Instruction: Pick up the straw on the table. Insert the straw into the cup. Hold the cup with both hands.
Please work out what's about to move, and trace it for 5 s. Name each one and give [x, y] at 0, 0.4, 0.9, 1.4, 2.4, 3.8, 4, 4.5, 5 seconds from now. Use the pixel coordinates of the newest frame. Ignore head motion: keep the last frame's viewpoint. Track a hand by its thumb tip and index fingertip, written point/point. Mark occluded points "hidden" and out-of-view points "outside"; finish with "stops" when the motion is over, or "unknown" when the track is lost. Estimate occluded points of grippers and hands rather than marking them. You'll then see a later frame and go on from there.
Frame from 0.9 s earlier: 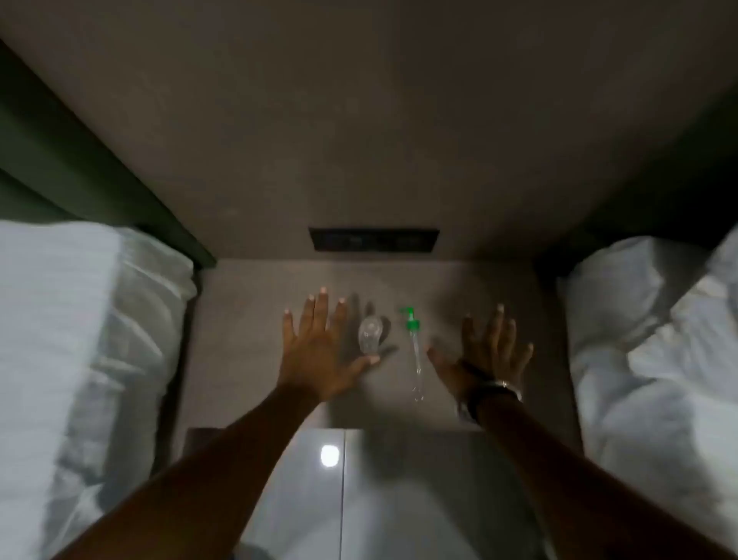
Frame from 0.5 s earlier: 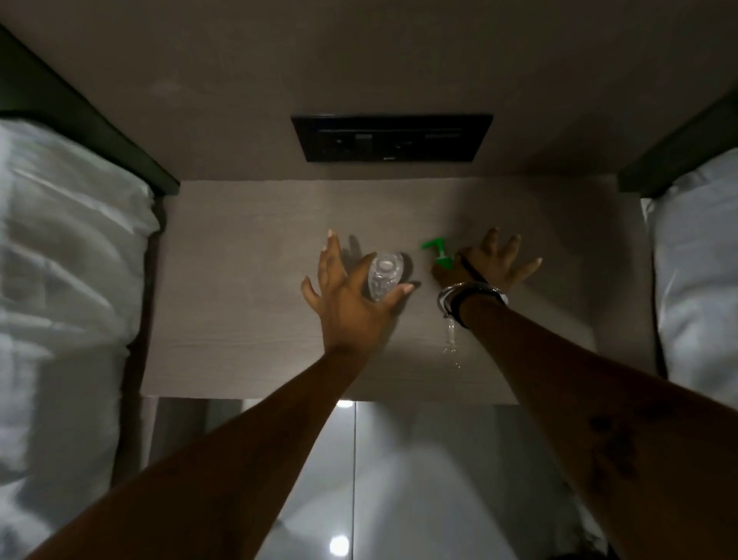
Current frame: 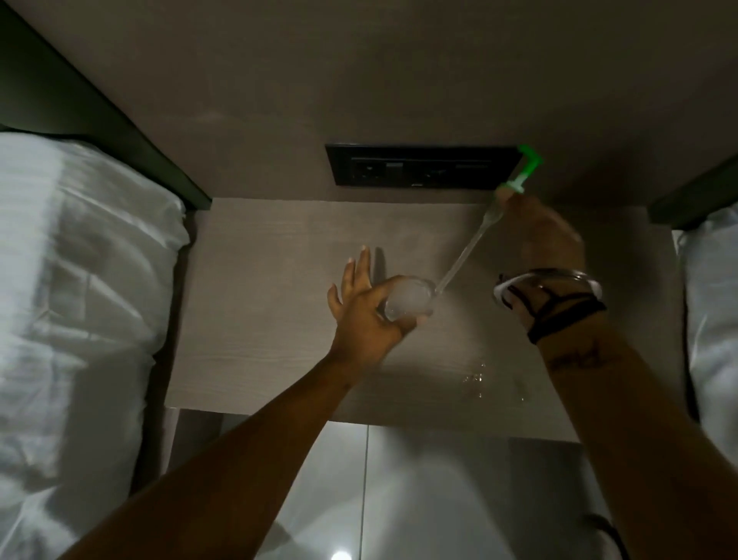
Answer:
green pump dispenser with clear straw tube: [503, 201] [451, 220] [411, 292] [410, 292] [413, 293] stops
left hand: [427, 316]/[413, 280] [425, 322]/[415, 279] [418, 320]/[410, 282] stops
right hand: [495, 191]/[498, 193] [444, 217]/[456, 201] [404, 308]/[419, 284] [399, 305]/[407, 281] [389, 318]/[409, 266] [385, 304]/[419, 275] [386, 307]/[416, 266] [389, 308]/[407, 274] [394, 316]/[422, 281]

